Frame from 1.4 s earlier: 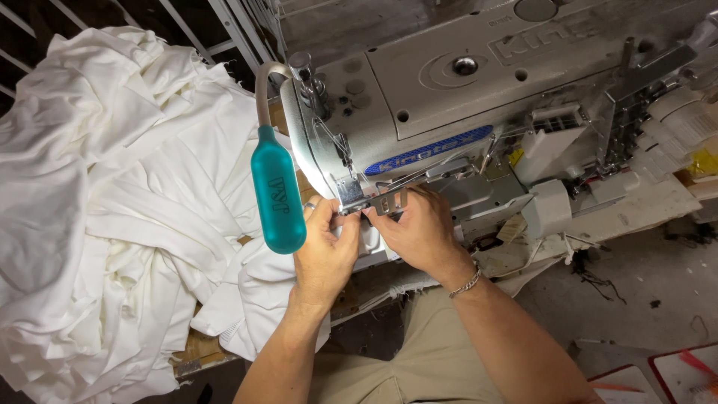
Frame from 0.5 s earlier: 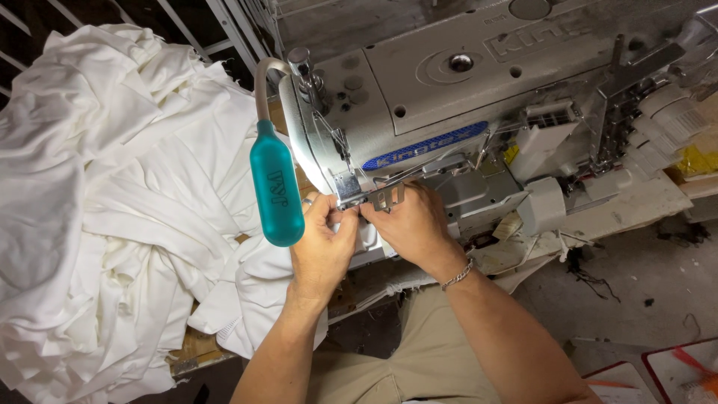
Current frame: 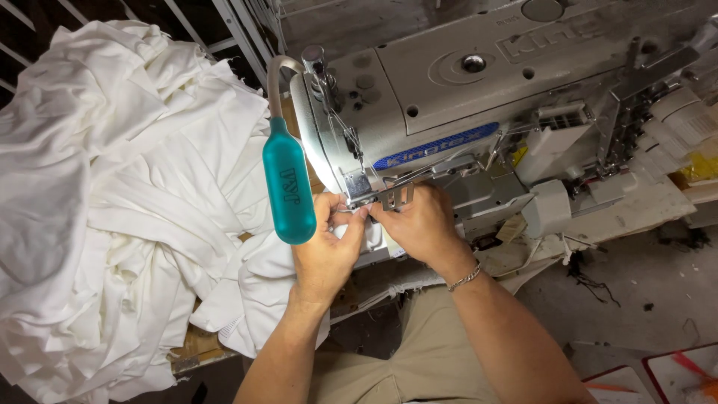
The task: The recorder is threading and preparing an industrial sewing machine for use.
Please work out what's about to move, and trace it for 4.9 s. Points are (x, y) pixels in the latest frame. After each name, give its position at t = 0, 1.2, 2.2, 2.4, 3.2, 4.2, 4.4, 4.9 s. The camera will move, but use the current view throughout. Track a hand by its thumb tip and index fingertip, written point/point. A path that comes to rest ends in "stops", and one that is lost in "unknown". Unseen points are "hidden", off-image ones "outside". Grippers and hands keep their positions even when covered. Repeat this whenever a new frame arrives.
left hand: (366, 212)/(351, 208) (359, 208)/(359, 214) (365, 211)/(355, 217) (358, 223)/(335, 198) (358, 216)/(340, 196) (354, 210)/(351, 206) (356, 209)/(353, 214) (356, 208)/(357, 216)
right hand: (377, 207)/(392, 218) (372, 209)/(385, 207) (368, 207)/(383, 210) (371, 211)/(384, 211) (373, 214)/(386, 209) (374, 204)/(382, 210) stops

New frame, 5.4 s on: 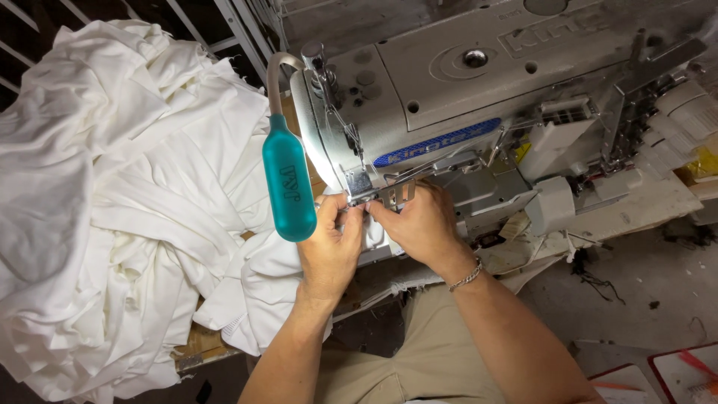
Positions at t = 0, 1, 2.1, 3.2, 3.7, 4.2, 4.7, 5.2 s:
left hand: (359, 202)/(359, 209) (354, 204)/(353, 203) (360, 212)/(345, 193) (353, 205)/(353, 201) (357, 204)/(355, 200) (359, 205)/(356, 197) (357, 208)/(359, 203) (355, 211)/(356, 204)

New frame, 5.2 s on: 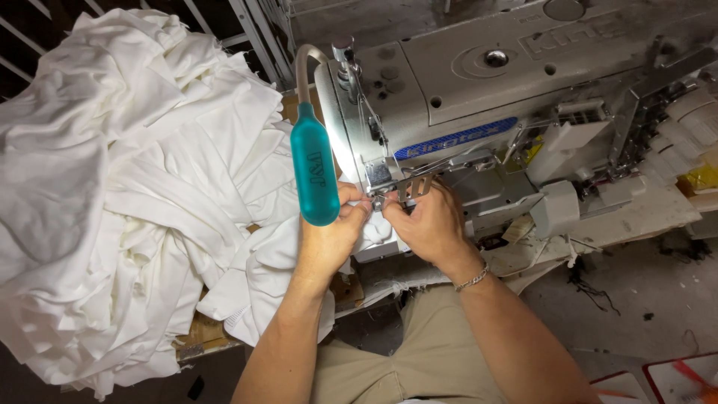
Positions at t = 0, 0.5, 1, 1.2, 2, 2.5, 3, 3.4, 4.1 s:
white sewing thread: (376, 201) (379, 199) (378, 197) (379, 197) (432, 284) (457, 319) (402, 261) (392, 254) (389, 265)
left hand: (365, 207)/(366, 201) (364, 203)/(368, 195) (364, 204)/(365, 192) (361, 204)/(360, 191) (386, 265)/(391, 240) (430, 312)/(436, 307) (434, 308)/(436, 301) (429, 305)/(428, 301) (433, 313)/(431, 312)
right hand: (388, 199)/(398, 206) (395, 203)/(406, 204) (391, 201)/(394, 197) (394, 199)/(396, 196) (486, 321)/(485, 327) (513, 312)/(509, 301) outside outside outside/(711, 233)

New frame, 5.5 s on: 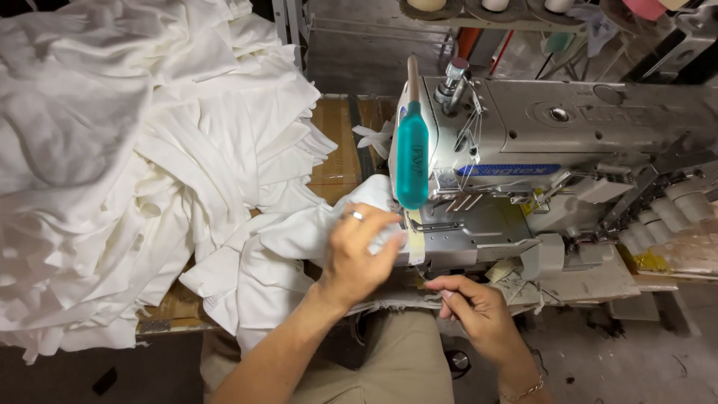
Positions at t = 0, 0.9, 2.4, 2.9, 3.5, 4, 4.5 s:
white sewing thread: (421, 275) (422, 272) (432, 282) (434, 290) (426, 287) (435, 273) (401, 248)
left hand: (399, 236)/(398, 220) (388, 199)/(384, 202) (384, 205)/(381, 204) (383, 204)/(380, 203) (384, 203)/(382, 204) (379, 205)/(378, 203) (381, 207)/(380, 204)
right hand: (447, 295)/(428, 287) (439, 295)/(423, 288) (448, 297)/(437, 302) (451, 302)/(439, 307) (447, 288)/(430, 285) (438, 233)/(432, 219) (420, 247)/(412, 245)

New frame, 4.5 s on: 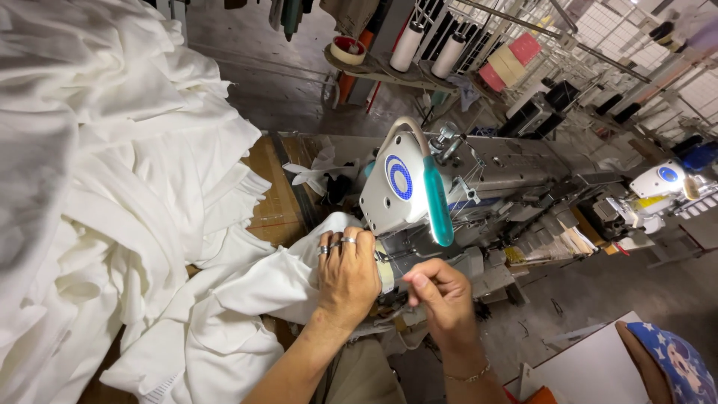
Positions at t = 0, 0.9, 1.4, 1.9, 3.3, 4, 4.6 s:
white sewing thread: (398, 281) (396, 259) (396, 258) (391, 254) (394, 252) (387, 280) (399, 248)
right hand: (415, 278)/(409, 276) (415, 224)/(411, 230) (419, 228)/(413, 241) (414, 227)/(412, 232) (417, 225)/(412, 238) (421, 250)/(409, 254) (424, 244)/(417, 243)

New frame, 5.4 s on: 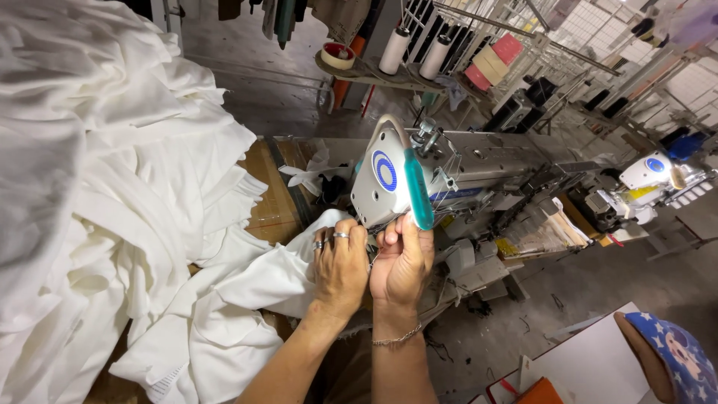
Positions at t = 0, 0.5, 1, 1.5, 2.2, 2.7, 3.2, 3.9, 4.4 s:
white sewing thread: (387, 233) (386, 238) (384, 236) (394, 244) (401, 317) (409, 298) (419, 294) (409, 269) (420, 265)
left hand: (362, 232)/(362, 241) (362, 233)/(363, 241) (361, 232)/(362, 240) (370, 233)/(369, 239) (416, 281)/(421, 262) (446, 353)/(443, 332) (409, 298)/(412, 298) (405, 291)/(404, 269) (429, 274)/(426, 268)
right hand: (411, 215)/(410, 226) (415, 219)/(411, 222) (408, 213)/(403, 218) (428, 243)/(427, 243) (404, 343)/(406, 340) (445, 349)/(451, 341) (427, 305)/(433, 292) (428, 276)/(420, 265) (417, 260)/(414, 253)

